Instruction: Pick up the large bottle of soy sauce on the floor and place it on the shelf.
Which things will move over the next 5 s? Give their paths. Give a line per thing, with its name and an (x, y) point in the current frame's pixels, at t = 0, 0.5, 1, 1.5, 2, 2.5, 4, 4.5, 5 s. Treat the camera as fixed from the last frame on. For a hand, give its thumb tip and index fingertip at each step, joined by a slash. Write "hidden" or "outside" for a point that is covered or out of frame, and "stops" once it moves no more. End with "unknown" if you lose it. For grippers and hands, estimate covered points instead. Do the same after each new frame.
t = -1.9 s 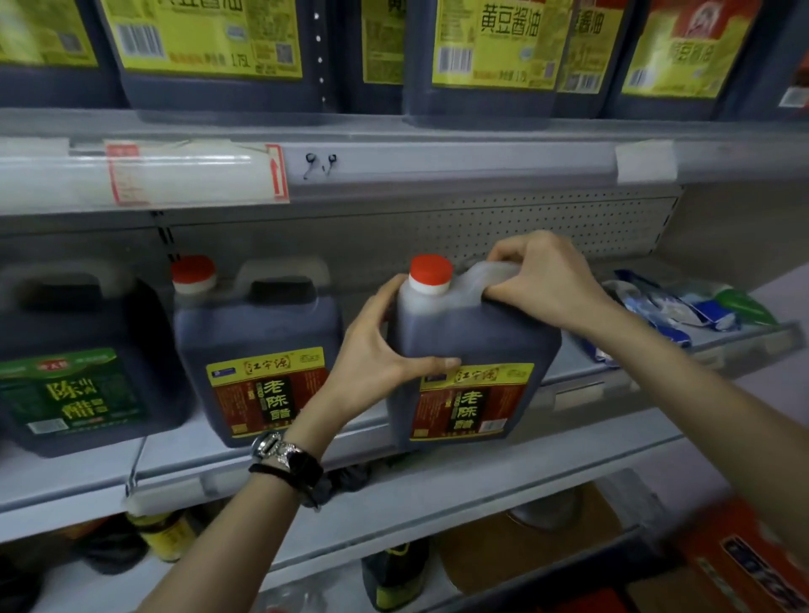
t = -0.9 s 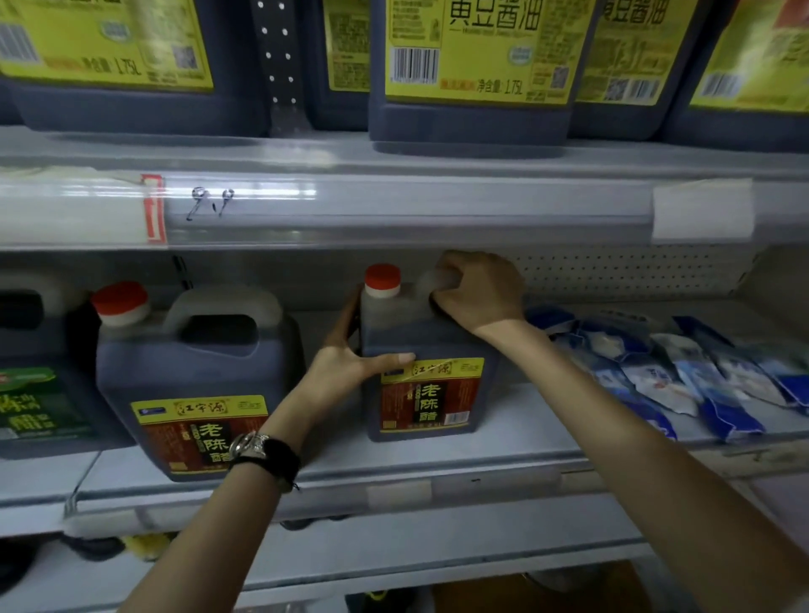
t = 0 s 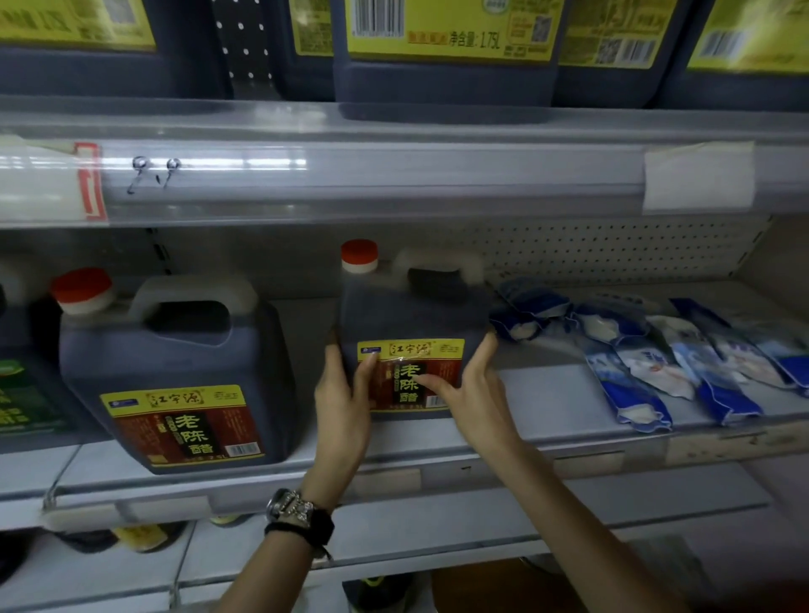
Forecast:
dark rectangular jug with red cap: (411, 339) (391, 322) (394, 323) (394, 323) (394, 323) hidden hidden hidden hidden
left hand: (368, 355)/(356, 343) (356, 348)/(330, 327) (371, 400)/(369, 403) (380, 507)/(390, 495) outside unknown
right hand: (416, 375)/(472, 325) (400, 362)/(445, 315) (460, 415)/(452, 416) (448, 580)/(451, 582) outside unknown

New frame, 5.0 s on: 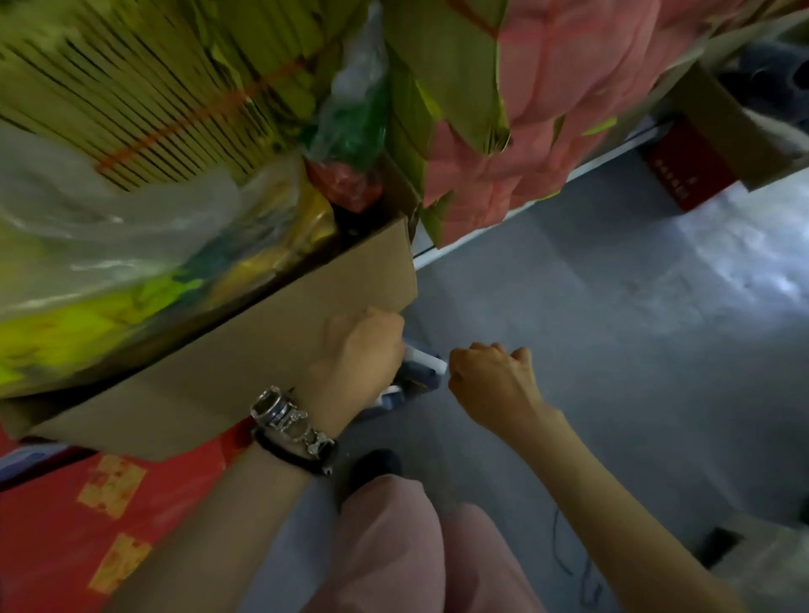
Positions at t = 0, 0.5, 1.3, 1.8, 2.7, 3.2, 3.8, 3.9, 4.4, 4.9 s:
dark rectangular jug with red cap: (422, 369) (422, 369) (409, 364) (432, 368) (454, 371) (520, 322) hidden hidden hidden hidden
left hand: (392, 338)/(383, 338) (392, 346)/(392, 342) (398, 370)/(399, 331) (412, 385)/(418, 333) (429, 389)/(431, 339) (462, 353)/(462, 259) unknown
right hand: (462, 367)/(458, 363) (431, 370)/(430, 365) (417, 363)/(422, 351) (440, 366)/(447, 359) (465, 371)/(472, 359) (556, 319)/(565, 295) unknown

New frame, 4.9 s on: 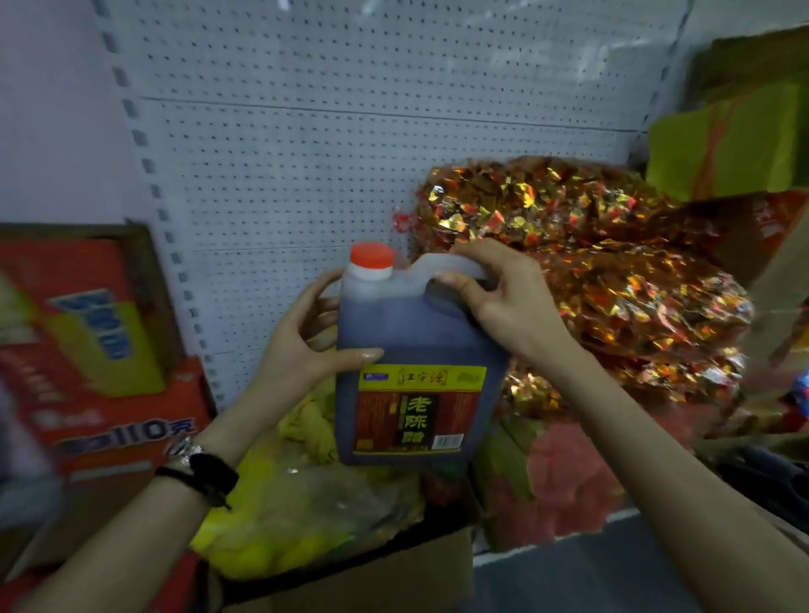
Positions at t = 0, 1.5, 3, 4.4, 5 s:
dark rectangular jug with red cap: (417, 367) hidden hidden outside outside

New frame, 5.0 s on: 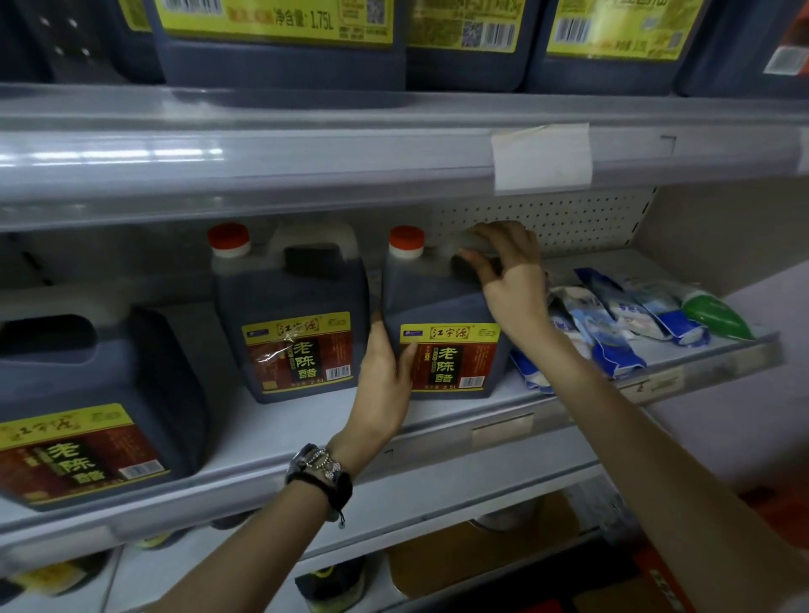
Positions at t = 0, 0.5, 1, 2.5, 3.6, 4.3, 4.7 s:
dark rectangular jug with red cap: (445, 322) (451, 321) (444, 308) (381, 346) hidden hidden hidden
left hand: (412, 340)/(395, 312) (426, 365)/(383, 325) (420, 351)/(372, 326) outside unknown
right hand: (468, 253)/(473, 232) (451, 374)/(502, 331) (448, 359)/(491, 329) outside unknown

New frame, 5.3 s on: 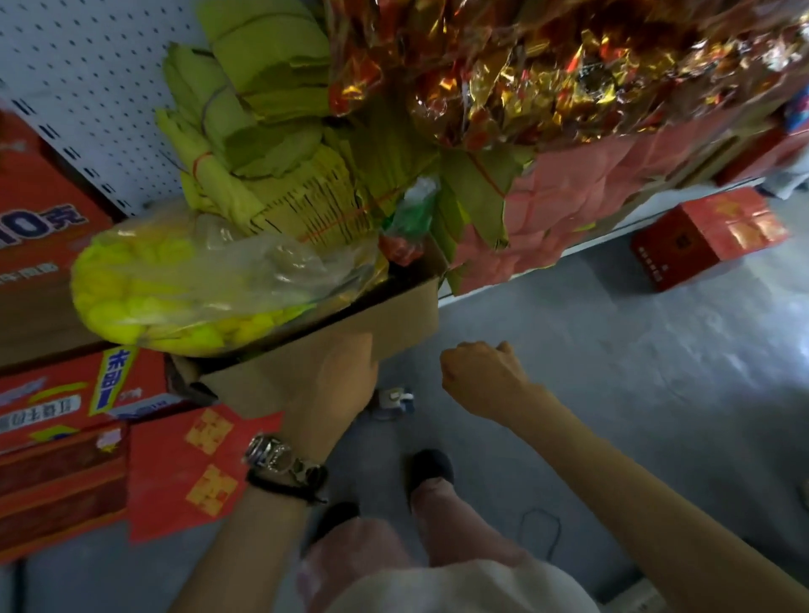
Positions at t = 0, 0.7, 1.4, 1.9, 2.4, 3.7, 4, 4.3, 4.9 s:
rounded jug with gold cap and yellow-green label: (393, 403) (393, 403) (397, 400) (396, 399) (397, 401) (443, 361) (440, 345) (375, 346) hidden
left hand: (365, 346)/(363, 345) (379, 388)/(375, 389) (389, 414)/(382, 385) (393, 417)/(381, 388) (393, 420)/(380, 390) (433, 393)/(416, 348) (431, 397)/(399, 324) (353, 470)/(269, 324) unknown
right hand: (451, 366)/(458, 375) (431, 379)/(433, 379) (411, 401)/(409, 388) (404, 400)/(405, 395) (405, 398)/(408, 394) (476, 352)/(480, 366) (480, 326)/(495, 342) (431, 278)/(458, 339) unknown

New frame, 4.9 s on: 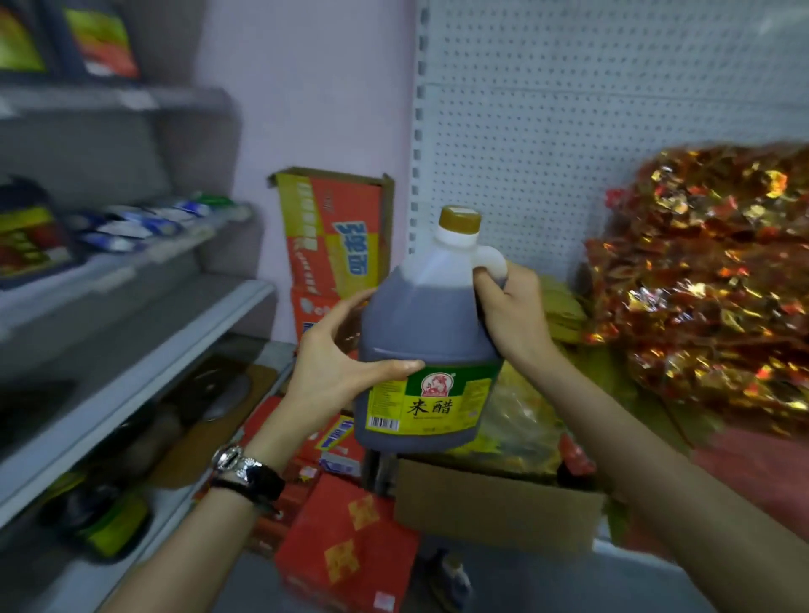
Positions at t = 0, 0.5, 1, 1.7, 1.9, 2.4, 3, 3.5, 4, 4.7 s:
rounded jug with gold cap and yellow-green label: (430, 344) (301, 301) (108, 396) hidden hidden hidden hidden hidden hidden hidden
left hand: (421, 366)/(386, 289) (314, 333)/(213, 247) (116, 451)/outside unknown
right hand: (470, 267)/(480, 289) (307, 182)/(325, 207) (53, 220)/(28, 244) unknown

